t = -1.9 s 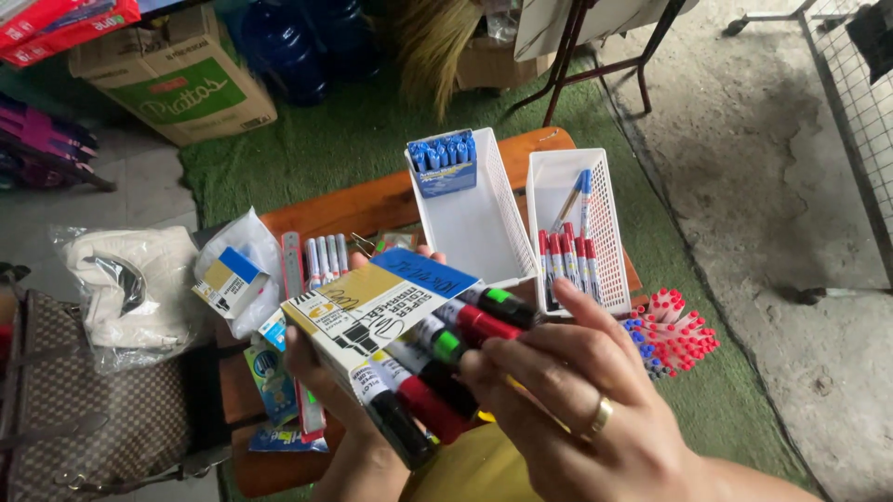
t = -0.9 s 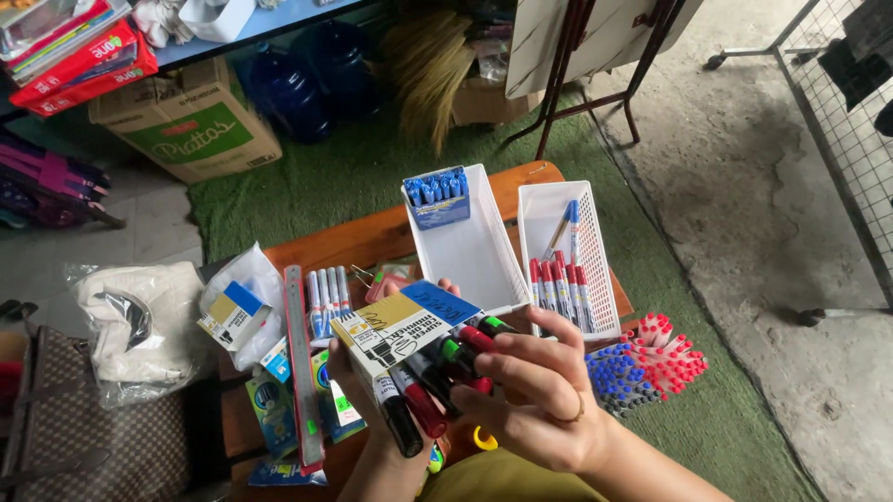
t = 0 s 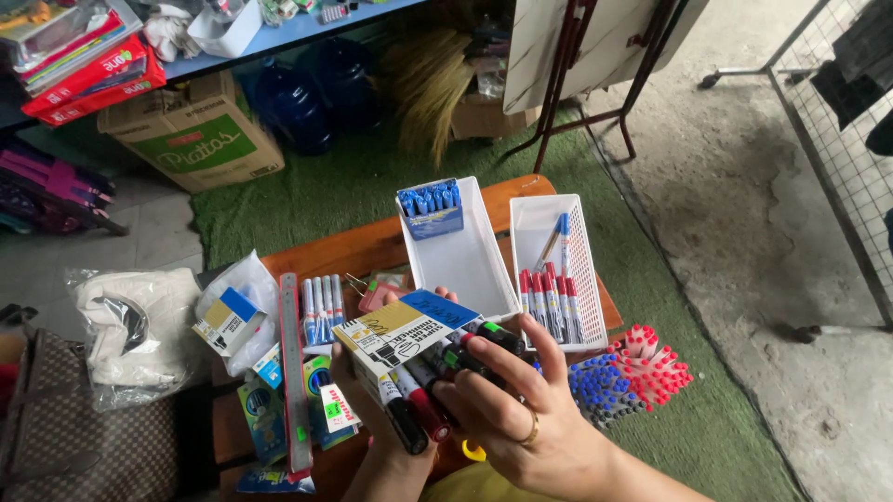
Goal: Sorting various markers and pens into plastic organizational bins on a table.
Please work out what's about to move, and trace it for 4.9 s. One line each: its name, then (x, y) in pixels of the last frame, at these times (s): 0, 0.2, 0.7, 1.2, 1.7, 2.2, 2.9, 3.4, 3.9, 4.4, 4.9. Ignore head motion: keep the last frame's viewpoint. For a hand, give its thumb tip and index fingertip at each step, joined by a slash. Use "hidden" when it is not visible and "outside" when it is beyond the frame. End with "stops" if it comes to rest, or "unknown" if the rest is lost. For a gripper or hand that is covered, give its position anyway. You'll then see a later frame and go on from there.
marker box with handwriting, filled with markers: (407, 335) (407, 332) (405, 326) (390, 316) (364, 344) (391, 360) (362, 358) (357, 361) (357, 350) (325, 399) (325, 399)
red-capped marker: hidden hidden hidden hidden hidden hidden (444, 397) (358, 389) (375, 384) (359, 433) (359, 428)
left hand: (332, 344)/(399, 291) (333, 344)/(401, 289) (329, 336)/(391, 283) (340, 309)/(392, 275) (365, 309)/(411, 300) (371, 336)/(421, 317) (297, 374)/(358, 321) (293, 378)/(353, 329) (292, 365)/(353, 320) (317, 363)/(369, 355) (314, 367)/(366, 357)
right hand: (460, 424)/(440, 387) (464, 418)/(441, 382) (497, 433)/(535, 360) (624, 278)/(633, 250) (574, 256)/(568, 253) (539, 294)/(541, 281) (525, 416)/(541, 401) (412, 435)/(396, 412) (452, 398)/(418, 380) (536, 292)/(527, 292) (523, 286)/(520, 275)

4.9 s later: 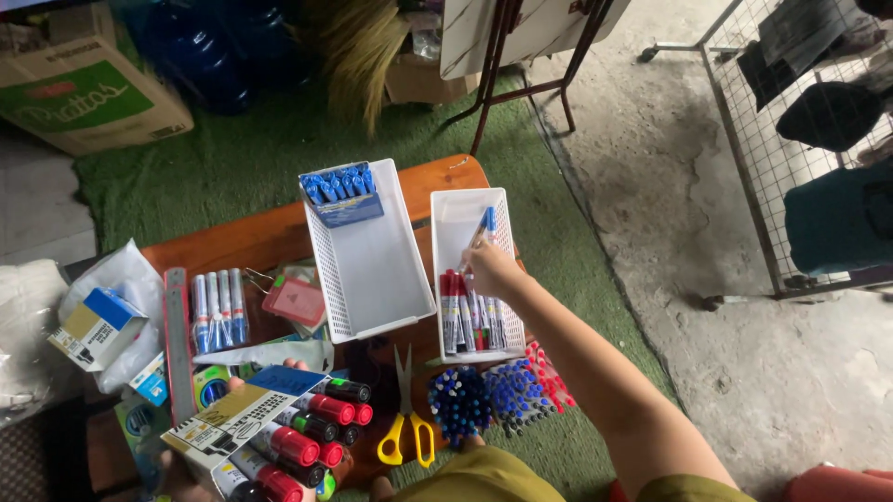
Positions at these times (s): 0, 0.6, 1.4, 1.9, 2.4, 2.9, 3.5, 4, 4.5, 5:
marker box with handwriting, filled with markers: (248, 414) (250, 414) (273, 399) (293, 394) (270, 384) (292, 364) (279, 376) (292, 385) (295, 391) (279, 416)
red-capped marker: (289, 442) (294, 440) (321, 417) (348, 406) hidden hidden hidden hidden hidden hidden
red-capped marker: hidden hidden (471, 288) (399, 378) hidden hidden hidden hidden hidden hidden
red-capped marker: hidden hidden hidden hidden hidden hidden (475, 283) (481, 271) (287, 436) hidden
left hand: (235, 378)/(296, 365) (237, 377)/(296, 363) (197, 426)/(261, 361) (221, 414)/(281, 354) (225, 398)/(271, 348) (218, 375)/(286, 330) (202, 394)/(263, 341) (218, 402)/(277, 355) (224, 411)/(283, 354) (237, 424)/(287, 368)
right hand: (469, 280)/(466, 269) (467, 303)/(459, 302) (467, 299)/(466, 280) (438, 391)/(411, 366) (282, 426)/(277, 402) (501, 256)/(499, 250) (476, 296)/(488, 272) (498, 286)/(514, 267) (311, 499)/(311, 478) (300, 482)/(291, 415)

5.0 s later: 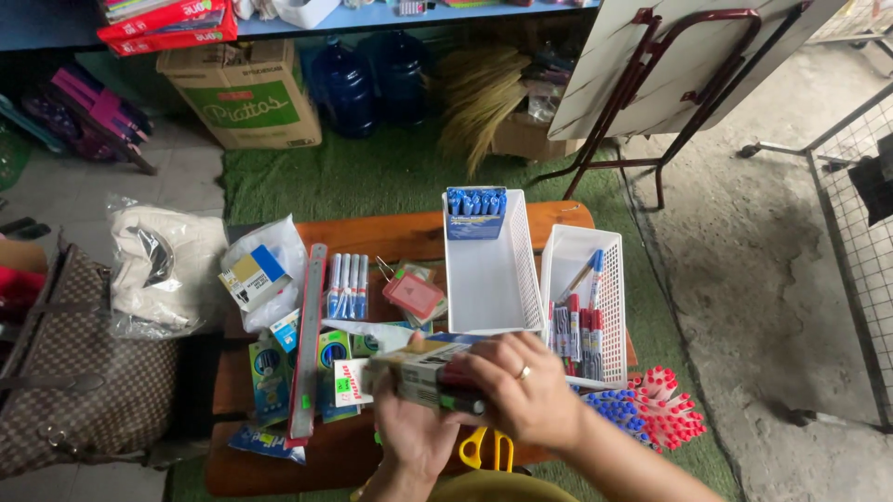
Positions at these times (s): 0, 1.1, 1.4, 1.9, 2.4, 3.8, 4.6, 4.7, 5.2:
marker box with handwriting, filled with markers: (426, 365) (445, 341) (449, 338) (493, 260) (493, 226) (472, 232) (480, 230) stops
left hand: (376, 369)/(421, 334) (450, 356)/(430, 311) (461, 353)/(449, 331) (490, 276)/(481, 247) (477, 250)/(457, 211) (467, 255)/(443, 241) (354, 364)/(341, 338) (333, 370)/(317, 347) (280, 390)/(254, 376)
right hand: (448, 420)/(466, 354) (458, 350)/(464, 289) (460, 358)/(457, 303) (494, 278)/(504, 249) (488, 242)/(508, 219) (486, 254)/(519, 230) (632, 332)/(624, 309) (632, 342)/(625, 321) (658, 370)/(655, 349)

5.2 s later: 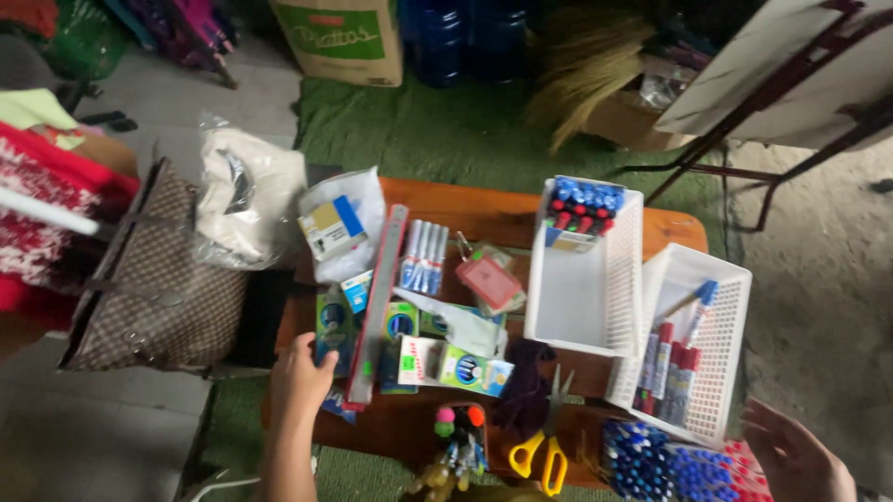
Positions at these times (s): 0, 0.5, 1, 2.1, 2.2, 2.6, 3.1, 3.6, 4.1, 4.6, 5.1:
Super Color Marker box: (332, 229) (344, 235) (350, 213) (575, 380) (581, 384) (560, 384) (562, 419) (571, 414) (550, 388) (578, 404) (617, 448)
red-capped marker: hidden hidden hidden (645, 356) (645, 356) (645, 356) (645, 356) (640, 360) (652, 340) (751, 344) (678, 386)
left hand: (337, 352)/(313, 332) (347, 265)/(316, 226) (370, 243)/(330, 215) (560, 382)/(547, 357) (563, 389)/(552, 359) (544, 395)/(537, 366) (537, 443)/(544, 419) (542, 440)/(541, 404) (534, 400)/(523, 386) (561, 414)/(551, 388) (596, 460)/(587, 384)

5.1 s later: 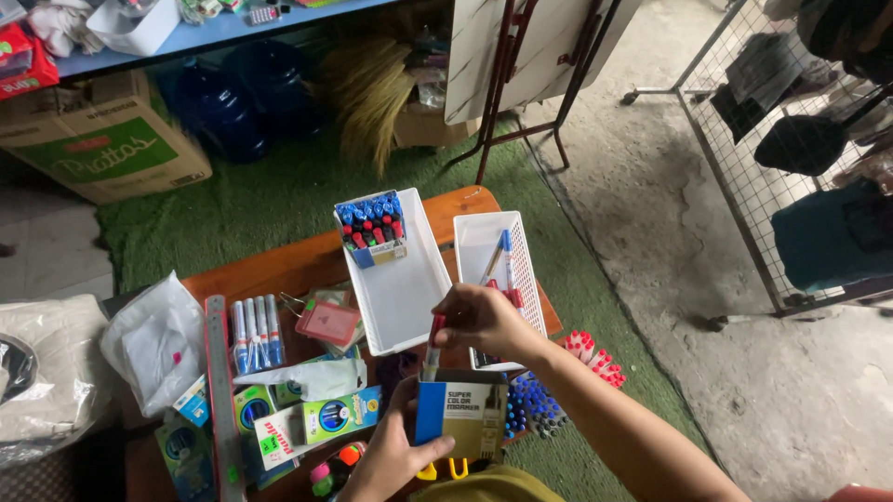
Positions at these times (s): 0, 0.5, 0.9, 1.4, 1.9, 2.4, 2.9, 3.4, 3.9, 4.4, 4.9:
Super Color Marker box: (460, 417) (459, 421) (444, 427) (439, 424) (452, 420) (456, 427) (459, 433) (439, 433) (442, 428) (447, 435) (445, 439)
red-capped marker: (434, 346) (423, 365) (404, 372) (399, 368) (414, 363) (421, 365) (418, 368) (396, 378) (398, 374) (410, 377) (399, 380)
black-capped marker: hidden hidden hidden (489, 318) (498, 259) (442, 332) (433, 369) (416, 383) (419, 378) (428, 379) (418, 379)
red-capped marker: hidden hidden hidden hidden hidden hidden hidden hidden (494, 302) (474, 324) (458, 388)
left hand: (450, 438)/(425, 375) (451, 422)/(436, 386) (434, 432)/(422, 398) (431, 423)/(419, 395) (443, 421)/(430, 389) (447, 425)/(432, 393) (450, 427)/(436, 393) (430, 432)/(417, 398) (433, 429)/(419, 394) (439, 433)/(420, 392) (432, 438)/(410, 401)
right hand: (438, 339)/(437, 318) (449, 329)/(427, 304) (480, 302)/(471, 288) (494, 338)/(495, 324) (501, 287)/(495, 285) (446, 366)/(443, 286) (441, 379)/(433, 349) (475, 312)/(478, 289) (486, 291)/(484, 271) (461, 312)/(446, 310) (475, 386)/(454, 383)

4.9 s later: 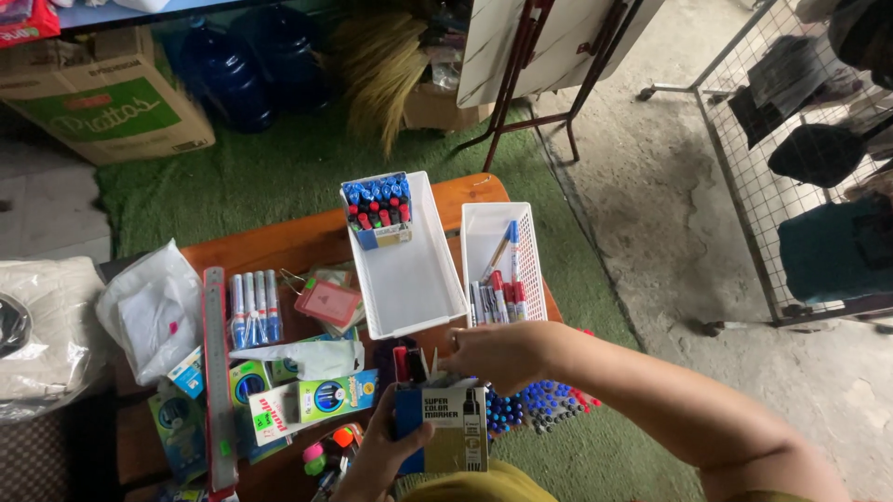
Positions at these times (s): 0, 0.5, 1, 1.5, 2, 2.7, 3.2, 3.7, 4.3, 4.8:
Super Color Marker box: (441, 428) (440, 428) (444, 423) (436, 440) (406, 433) (411, 424) (417, 425) (432, 432) (470, 419) (443, 416)
red-capped marker: (400, 367) (399, 365) (406, 357) (401, 371) (361, 379) (365, 375) (373, 375) (387, 383) (420, 376) (395, 373)
black-capped marker: (417, 367) (415, 364) (422, 356) (417, 372) (377, 377) (380, 374) (388, 373) (402, 381) (435, 373) (410, 371)
red-capped marker: (460, 379) (453, 372) (447, 348) (441, 369) (392, 374) (396, 371) (404, 371) (417, 377) (449, 368) (424, 367)
left hand: (429, 426)/(408, 387) (426, 421)/(407, 385) (433, 417)/(426, 379) (431, 442)/(424, 399) (400, 432)/(382, 392) (405, 427)/(387, 382) (413, 427)/(395, 385) (429, 435)/(406, 392) (466, 424)/(436, 384) (438, 421)/(417, 384)
right hand: (477, 378)/(456, 374) (463, 372)/(456, 373) (452, 373)/(440, 344) (433, 389)/(421, 344) (486, 291)/(488, 280) (517, 291)/(510, 267) (497, 309)/(501, 289) (492, 297)/(494, 276) (513, 259)/(513, 263) (498, 295)/(493, 263)

